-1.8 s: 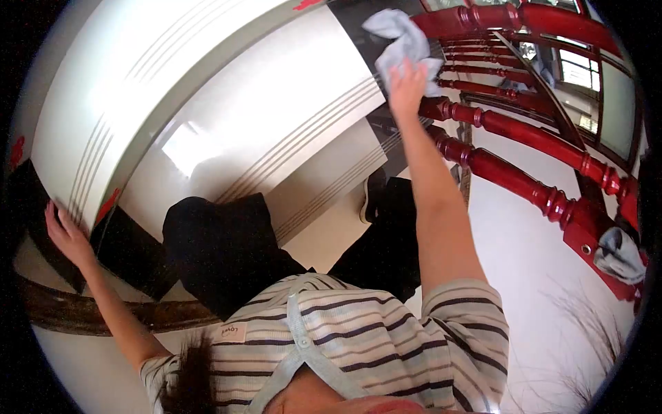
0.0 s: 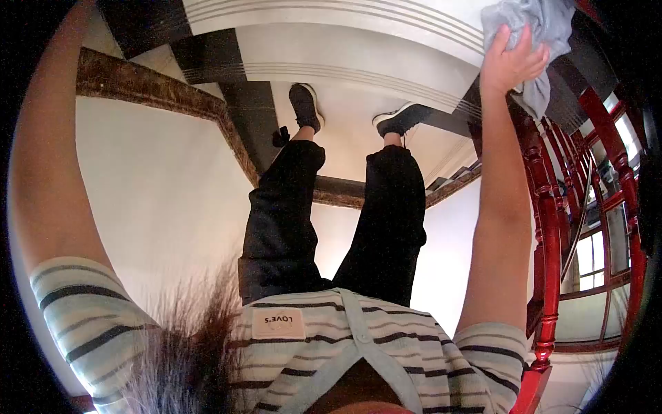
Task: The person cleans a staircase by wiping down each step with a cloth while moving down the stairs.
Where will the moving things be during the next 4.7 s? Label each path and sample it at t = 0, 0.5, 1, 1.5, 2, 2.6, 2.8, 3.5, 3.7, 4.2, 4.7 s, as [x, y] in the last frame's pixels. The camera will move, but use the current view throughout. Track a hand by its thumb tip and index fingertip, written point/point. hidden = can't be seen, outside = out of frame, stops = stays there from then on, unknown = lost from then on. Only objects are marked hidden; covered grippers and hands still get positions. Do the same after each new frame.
light gray cleaning cloth: hidden hidden [523, 90] [520, 95] [507, 73] [448, 29] [569, 104] [537, 88] [422, 28] [373, 18] [306, 16]

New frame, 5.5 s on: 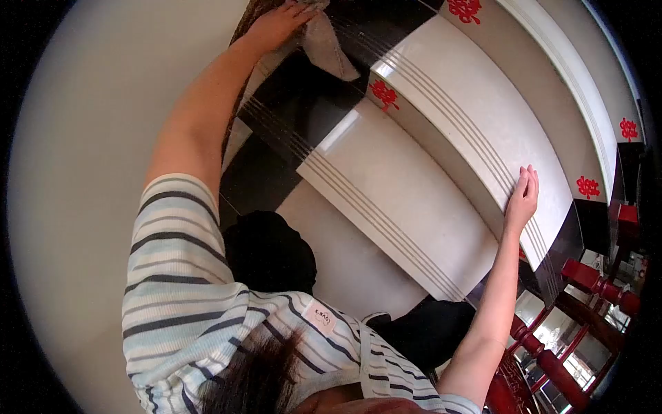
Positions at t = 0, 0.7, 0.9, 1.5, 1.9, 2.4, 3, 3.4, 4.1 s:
light gray cleaning cloth: [323, 36] [270, 63] [271, 82] [297, 66] [282, 120] [302, 99] [324, 62] [356, 90] [394, 159]
left hand: [292, 27]/[316, 8] [256, 88]/[268, 76] [259, 96]/[268, 82] [274, 72]/[293, 55] [263, 142]/[276, 125] [297, 102]/[302, 85] [303, 39]/[306, 37] [357, 81]/[346, 69] [342, 125]/[346, 106]

